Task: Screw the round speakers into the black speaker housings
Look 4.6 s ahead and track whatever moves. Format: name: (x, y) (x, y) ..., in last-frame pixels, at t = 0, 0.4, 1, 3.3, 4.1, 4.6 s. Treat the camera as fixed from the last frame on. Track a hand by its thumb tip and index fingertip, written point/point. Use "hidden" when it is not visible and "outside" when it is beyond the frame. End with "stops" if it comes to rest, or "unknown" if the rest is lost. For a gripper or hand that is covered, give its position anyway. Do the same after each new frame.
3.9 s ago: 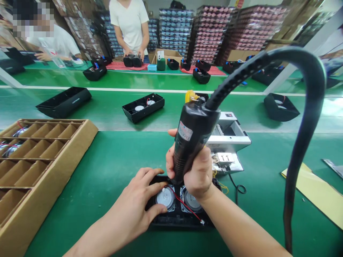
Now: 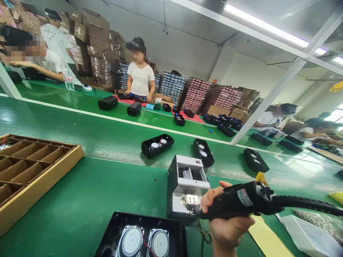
black electric screwdriver: (238, 201) (227, 199) (239, 191) (160, 201) (151, 191) (144, 196)
black housing with two round speakers: (144, 239) (144, 239) (154, 242) outside outside outside
right hand: (262, 223)/(220, 185) (258, 221)/(219, 186) (276, 220)/(222, 177) (189, 209)/(147, 179) (163, 195)/(142, 181) (154, 206)/(133, 190)

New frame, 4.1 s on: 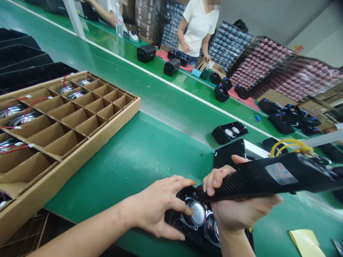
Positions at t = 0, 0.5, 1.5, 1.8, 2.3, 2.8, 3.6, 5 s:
black electric screwdriver: (260, 178) (256, 181) (296, 197) (334, 218) outside outside outside hidden
black housing with two round speakers: (204, 221) (207, 221) (205, 221) (208, 223) (203, 215) (202, 210) (204, 224) (205, 222)
left hand: (183, 249)/(194, 217) (183, 245)/(194, 217) (179, 248)/(196, 216) (188, 199)/(183, 198) (195, 208)/(191, 196) (195, 202)/(189, 196) (191, 208)/(187, 205) (192, 216)/(193, 217)
right hand: (297, 193)/(234, 159) (290, 204)/(225, 165) outside/(267, 164) outside/(321, 181) unknown

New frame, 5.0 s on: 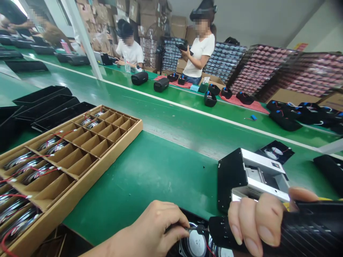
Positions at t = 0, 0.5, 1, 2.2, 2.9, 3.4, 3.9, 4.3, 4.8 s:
black electric screwdriver: hidden hidden (286, 233) (230, 195) (221, 201) (214, 202) hidden outside outside
black housing with two round speakers: (206, 239) (206, 239) (206, 239) (206, 249) (208, 252) (210, 251) (204, 249) (197, 236) (186, 231)
left hand: (188, 233)/(189, 234) (188, 233)/(192, 237) outside/(192, 204) outside/(187, 219) outside/(188, 217) outside/(191, 215) (179, 202)/(184, 212) (183, 219)/(192, 201) outside

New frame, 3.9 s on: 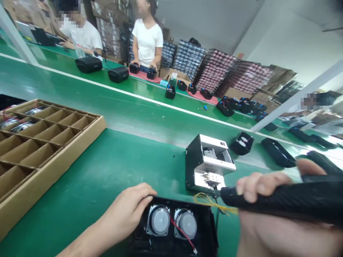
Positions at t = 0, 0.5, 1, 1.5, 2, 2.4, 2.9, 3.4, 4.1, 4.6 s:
black electric screwdriver: (297, 199) (292, 170) (282, 171) (290, 228) (264, 224) (245, 222) (243, 223) (241, 223) (234, 235) (285, 184)
black housing with two round speakers: (173, 226) (165, 217) (158, 217) (163, 217) (165, 215) (166, 215) (167, 214) (166, 215) stops
left hand: (149, 193)/(155, 201) (152, 207)/(160, 188) (174, 245)/(168, 235) (164, 220)/(172, 224) (162, 255)/(177, 219) (162, 249)/(176, 220) (161, 249)/(176, 219) (162, 249)/(176, 220) (165, 252)/(175, 223) (150, 254)/(174, 218)
right hand: outside/(293, 161) (339, 195)/(262, 156) (321, 192)/(255, 155) (337, 229)/(297, 200) unknown

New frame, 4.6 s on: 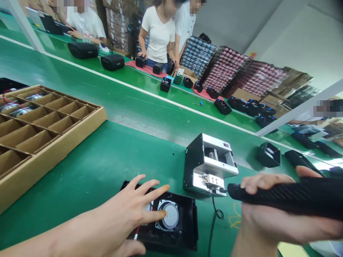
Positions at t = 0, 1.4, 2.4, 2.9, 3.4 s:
black electric screwdriver: (297, 196) (223, 228) (192, 235) (190, 234) hidden
left hand: (139, 252)/(168, 218) (153, 242)/(167, 215) (154, 243)/(166, 216) (153, 245)/(164, 218) (144, 205)/(156, 213)
right hand: outside/(288, 167) (221, 225)/(208, 244) (203, 214)/(187, 229) (197, 221)/(167, 255) unknown

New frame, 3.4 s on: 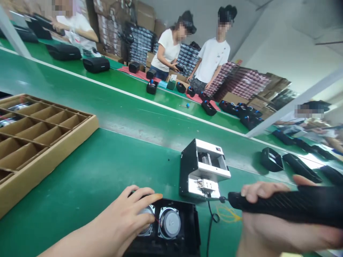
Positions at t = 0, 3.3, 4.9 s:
black electric screwdriver: hidden (190, 226) (289, 200)
left hand: (140, 217)/(152, 224) outside/(149, 217) (121, 248)/(150, 220)

